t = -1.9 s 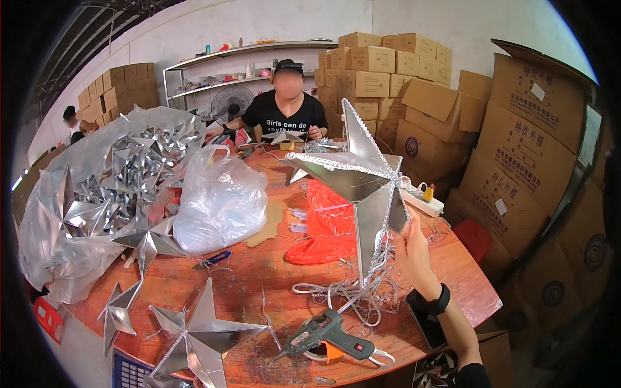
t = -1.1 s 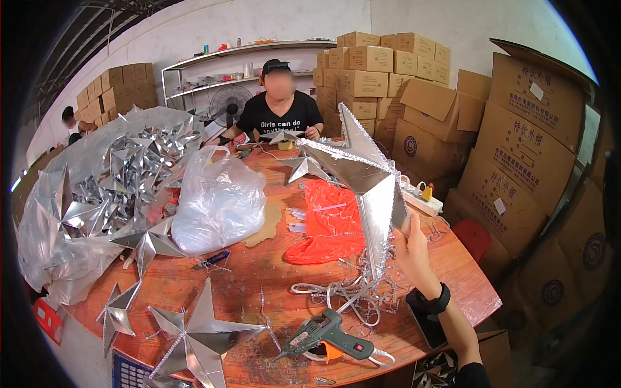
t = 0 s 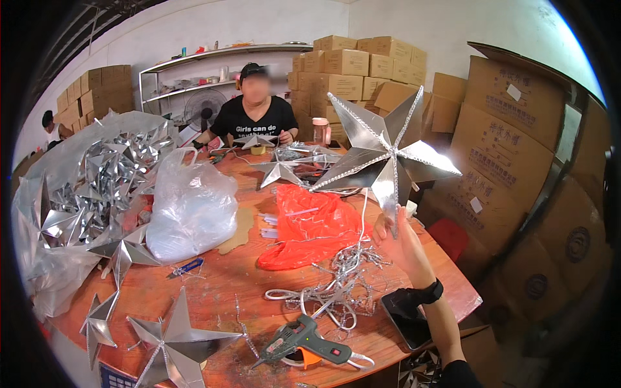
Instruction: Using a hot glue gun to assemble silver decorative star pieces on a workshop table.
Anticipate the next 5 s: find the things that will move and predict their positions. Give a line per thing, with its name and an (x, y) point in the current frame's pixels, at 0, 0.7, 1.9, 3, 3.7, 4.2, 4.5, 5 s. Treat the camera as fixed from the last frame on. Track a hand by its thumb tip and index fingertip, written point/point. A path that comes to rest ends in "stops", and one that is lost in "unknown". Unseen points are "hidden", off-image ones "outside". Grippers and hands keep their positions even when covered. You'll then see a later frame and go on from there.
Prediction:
silver star with beaded trim: (391, 153) (401, 150) (312, 154) (321, 190) (313, 196) stops
dark green hot glue gun: (299, 338) (299, 338) (299, 338) (299, 338) (299, 338) (299, 338) (303, 330) (315, 294)
left hand: (217, 374)/(206, 359) (218, 374)/(206, 358) (209, 387)/(193, 371) outside outside outside outside outside
right hand: (404, 207)/(383, 220) (413, 201)/(392, 207) (336, 172)/(342, 158) (334, 186)/(336, 179) (376, 350)/(383, 356) (350, 329)/(344, 326) (339, 337)/(340, 313) (355, 330)/(355, 310)

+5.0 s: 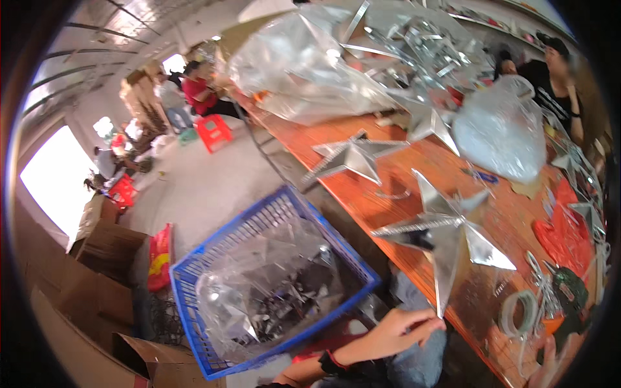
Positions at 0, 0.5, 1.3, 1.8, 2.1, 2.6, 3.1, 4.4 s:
dark green hot glue gun: (569, 289) (505, 353) (494, 346) (490, 345) (508, 325) (507, 303) (510, 296) (516, 236)
silver beaded trim strip: hidden (417, 329) (396, 329) (395, 329) (398, 329) (411, 334) hidden hidden
left hand: (426, 329)/(432, 326) (404, 340)/(408, 338) (368, 319)/(375, 319) (367, 320)/(374, 320) (369, 320)/(376, 320) (369, 322)/(375, 320) (368, 322)/(374, 317) (367, 312)/(374, 311)
right hand: (541, 343)/(550, 328) (487, 373)/(492, 360) (480, 372)/(482, 363) (482, 370)/(480, 359) (486, 357)/(498, 336) (497, 332)/(505, 313) (500, 325)/(506, 311) (510, 268)/(514, 255)

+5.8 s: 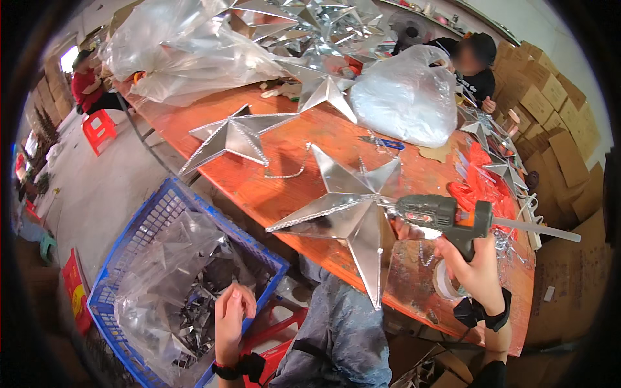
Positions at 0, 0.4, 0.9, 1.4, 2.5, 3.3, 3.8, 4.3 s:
dark green hot glue gun: (442, 215) (493, 258) (466, 272) stops
left hand: (238, 287)/(250, 306) (195, 269)/(216, 309) (250, 258)/(254, 302) (267, 265)/(271, 311) (338, 307)/(345, 346) (312, 294)/(317, 322) (347, 327)/(345, 314) (333, 329)/(325, 308)
right hand: (441, 249)/(444, 236) (483, 283)/(489, 266) (478, 285)/(478, 287) (492, 280)/(492, 278) (415, 335)/(425, 328) (444, 359)/(452, 359) (429, 351)/(419, 351) (387, 346)/(380, 336)

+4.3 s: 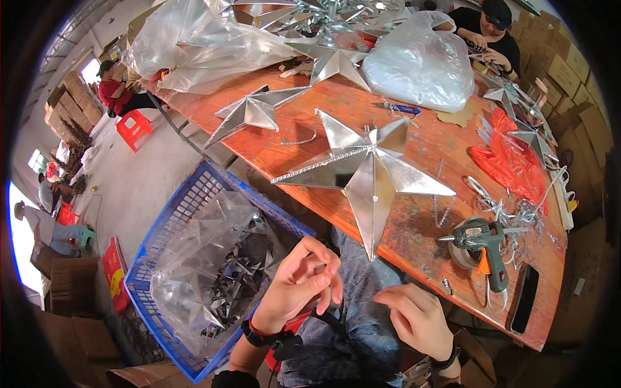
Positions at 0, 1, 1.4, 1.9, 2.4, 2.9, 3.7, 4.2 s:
silver beaded trim strip: hidden hidden hidden (361, 285) (369, 315) (413, 312) (398, 210) (377, 201)
left hand: (323, 279)/(319, 259) (307, 262)/(305, 243) (307, 264)/(299, 244) (317, 262)/(322, 258) (351, 230)/(378, 234) (356, 228)/(385, 234) stops
right hand: (391, 312)/(381, 298) (376, 298)/(360, 276) (372, 295)/(358, 277) (364, 320)/(350, 305) (372, 370)/(359, 365) (431, 353)/(433, 347) (431, 165)/(435, 155) (383, 152)/(388, 142)

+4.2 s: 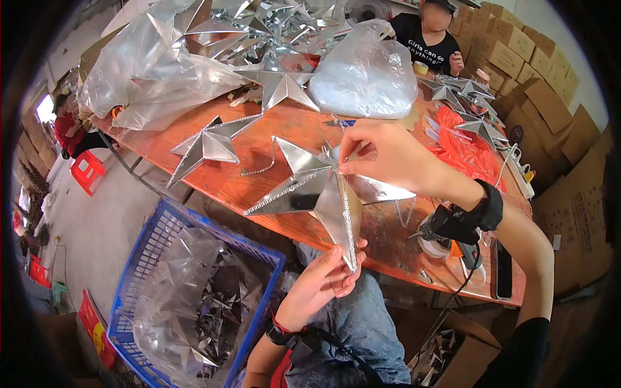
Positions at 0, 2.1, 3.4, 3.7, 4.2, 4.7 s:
silver beaded trim strip: (346, 215) (339, 227) stops
left hand: (330, 244)/(359, 244) (336, 220)/(342, 199) (338, 214)/(339, 192) stops
right hand: (344, 170)/(347, 159) (339, 175)/(338, 168) (351, 170)/(344, 161) stops

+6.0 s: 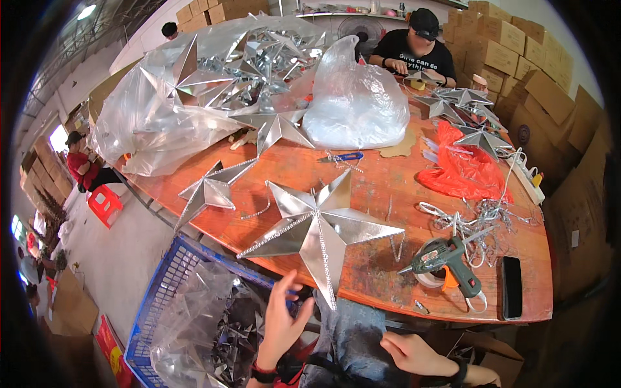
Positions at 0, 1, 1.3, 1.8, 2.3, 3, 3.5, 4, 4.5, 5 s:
silver beaded trim strip: (325, 260) (317, 259) (290, 250) (271, 226) (273, 235) stops
left hand: (307, 301)/(287, 272) (335, 271)/(295, 258) (301, 265)/(280, 251) (265, 248)/(257, 229) (268, 255)/(258, 237) (262, 310)/(265, 297) (361, 363)/(363, 342) (363, 356)/(365, 347) (372, 357)/(371, 349) (364, 351)/(367, 347)
right hand: (380, 353)/(387, 353) (357, 368)/(362, 363) (355, 363)/(359, 360) (356, 365)/(360, 362) (355, 365)/(356, 359) (373, 337)/(375, 330) (374, 350)/(382, 329) (373, 350)/(378, 329) (384, 350)/(371, 325) (380, 349)/(377, 324)

